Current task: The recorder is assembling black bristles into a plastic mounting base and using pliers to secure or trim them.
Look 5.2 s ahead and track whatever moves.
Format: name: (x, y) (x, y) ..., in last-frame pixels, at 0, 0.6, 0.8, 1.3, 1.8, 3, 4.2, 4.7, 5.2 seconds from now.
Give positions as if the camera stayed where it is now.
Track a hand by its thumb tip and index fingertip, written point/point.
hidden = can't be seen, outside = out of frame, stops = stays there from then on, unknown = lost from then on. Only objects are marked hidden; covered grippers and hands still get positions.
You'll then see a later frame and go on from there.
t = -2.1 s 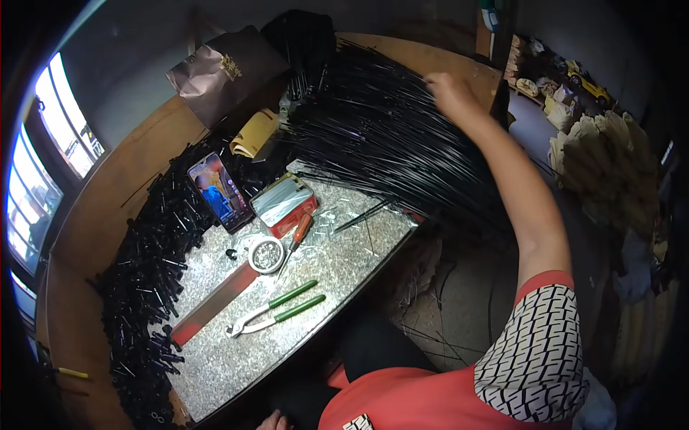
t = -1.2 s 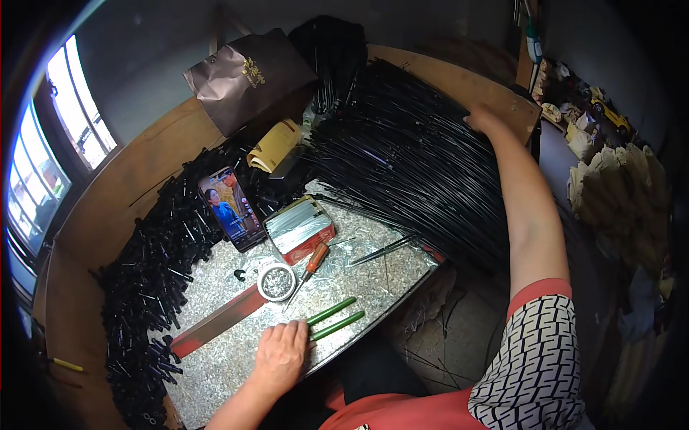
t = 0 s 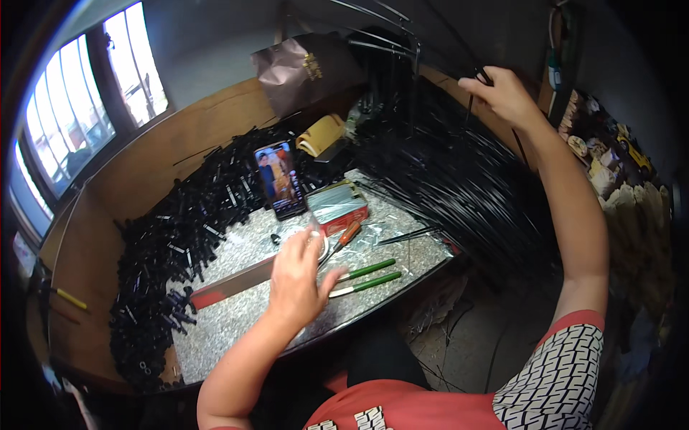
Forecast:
bundle of black umbrella ribs: (458, 59) (210, 198) (203, 219) (189, 243) (196, 255) (181, 266) (175, 234) (187, 270) (206, 261)
left hand: (342, 271)/(319, 234) (161, 223)/(177, 221) (128, 254)/(144, 253) (201, 292)/(156, 247) (240, 274)/(185, 235) (192, 253)/(154, 231) (160, 212)/(158, 198) (153, 223)/(149, 217) (181, 201)/(182, 189)
right hand: (460, 81)/(478, 93) (297, 213)/(341, 196) (286, 230)/(307, 209) (248, 264)/(244, 238) (205, 287)/(178, 249) (195, 277)/(209, 264) (184, 237)/(198, 239) (233, 325)/(233, 315) (276, 336)/(286, 342)

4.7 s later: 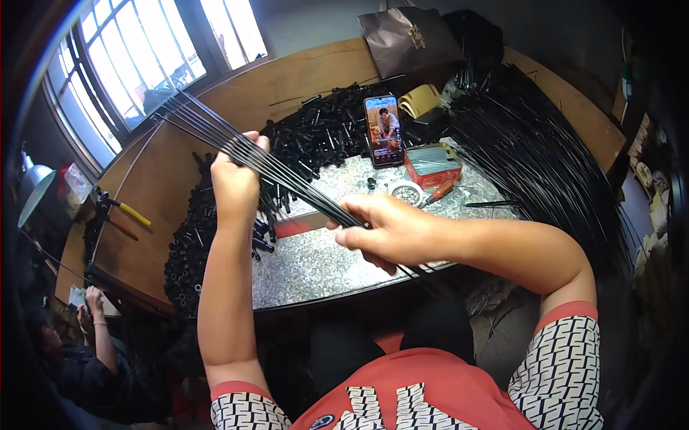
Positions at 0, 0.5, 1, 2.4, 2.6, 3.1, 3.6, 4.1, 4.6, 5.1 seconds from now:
bundle of black umbrella ribs: (296, 185) (316, 181) (343, 262) (358, 256) stops
thin metal wire: hidden hidden hidden hidden (436, 147) (384, 163) (354, 192) stops
left hand: (263, 140)/(257, 136) (297, 124)/(299, 115) (356, 318)/(361, 260) (374, 304)/(367, 252) (367, 300)/(367, 250) (357, 292)/(366, 250) (374, 298)/(362, 252) (375, 300)/(362, 252) unknown
right hand: (340, 239)/(337, 233) (370, 264)/(375, 274) (389, 313)/(389, 309) (445, 162)/(444, 159) (449, 162)/(449, 162) (406, 167)/(395, 161) (374, 195)/(364, 188) (372, 195)/(361, 188) (370, 194)/(357, 189) (372, 189)/(367, 186)

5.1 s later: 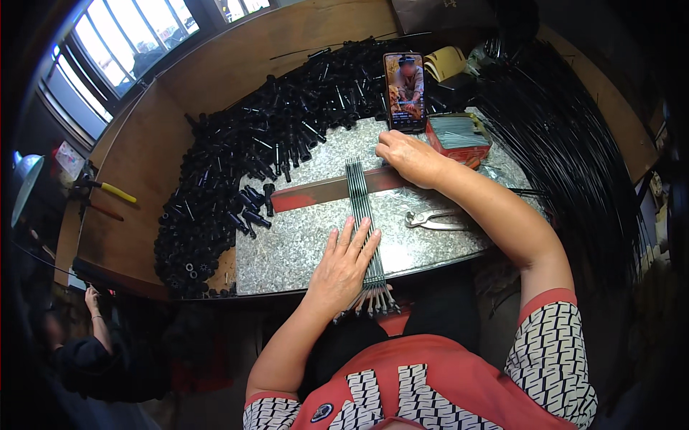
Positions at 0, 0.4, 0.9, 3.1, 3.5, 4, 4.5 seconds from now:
thin metal wire: hidden hidden (462, 115) (360, 157) (359, 158) (354, 159) (353, 159)
left hand: (362, 263)/(376, 232) (373, 267)/(377, 230) (362, 264)/(378, 227) (387, 286)/(376, 231) (388, 286)/(375, 231) unknown
right hand: (389, 158)/(383, 153) (372, 163)/(371, 160) (475, 127)/(474, 127) (381, 159)/(371, 155) (380, 160)/(369, 157) (375, 161)/(362, 156) (375, 161)/(360, 155)

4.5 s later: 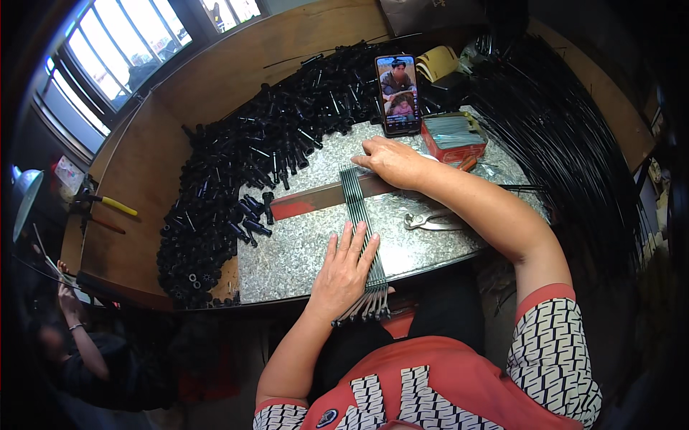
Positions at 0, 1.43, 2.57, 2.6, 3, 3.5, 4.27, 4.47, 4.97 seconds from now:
bundle of black umbrella ribs: hidden (369, 252) (369, 281) (368, 282) (366, 284) (359, 296) (362, 289) (367, 296) (374, 239)
thin metal wire: hidden hidden (387, 292) (386, 292) (379, 294) (378, 296) (365, 303) (337, 308) hidden
right hand: (371, 165)/(356, 160) (457, 162)/(461, 157) (441, 294)/(404, 280) (441, 294)/(405, 280) (437, 294)/(402, 280) (444, 289)/(421, 283) (429, 304)/(389, 300) (388, 324)/(359, 312) (348, 279)/(348, 251)

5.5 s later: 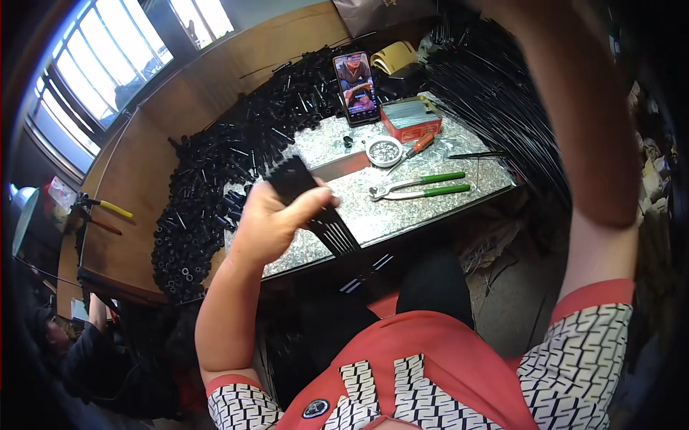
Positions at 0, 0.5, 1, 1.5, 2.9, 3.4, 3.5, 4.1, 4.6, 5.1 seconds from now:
bundle of black umbrella ribs: (328, 226) (329, 247) (376, 151) (342, 229) (353, 235) (348, 256) stops
black plastic mounting base: hidden hidden hidden hidden hidden (249, 185) (252, 184) (294, 182) (305, 196) (300, 222)
thin metal wire: (351, 287) (394, 249) (353, 109) (371, 232) hidden hidden hidden hidden hidden hidden
thin metal wire: (349, 284) (403, 246) (361, 98) (375, 226) hidden hidden hidden hidden hidden hidden
left hand: (305, 200)/(307, 205) (270, 248)/(283, 241) (390, 300)/(395, 284) (387, 305)/(389, 288) (358, 265)/(346, 206) (243, 192)/(252, 182) (247, 191)/(254, 184) (293, 182)/(290, 167) (302, 190)/(302, 179) (318, 208)/(315, 214)

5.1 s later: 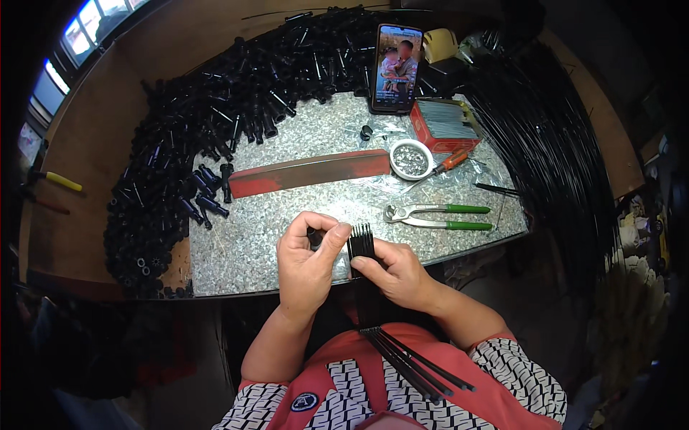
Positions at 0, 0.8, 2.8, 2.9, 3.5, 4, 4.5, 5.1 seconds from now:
black plastic mounting base: (317, 235) hidden (335, 225) (335, 225) (333, 231) stops
thin metal wire: (363, 229) (349, 228) (352, 225) (349, 226) (338, 236) (349, 228) (353, 231) (365, 224)
left hand: (346, 225)/(339, 229) (320, 215)/(323, 200) (326, 232)/(334, 210) (334, 245)/(335, 218) (333, 248)/(337, 224) (339, 247)/(339, 222) (325, 243)/(343, 227) (323, 245)/(344, 225)

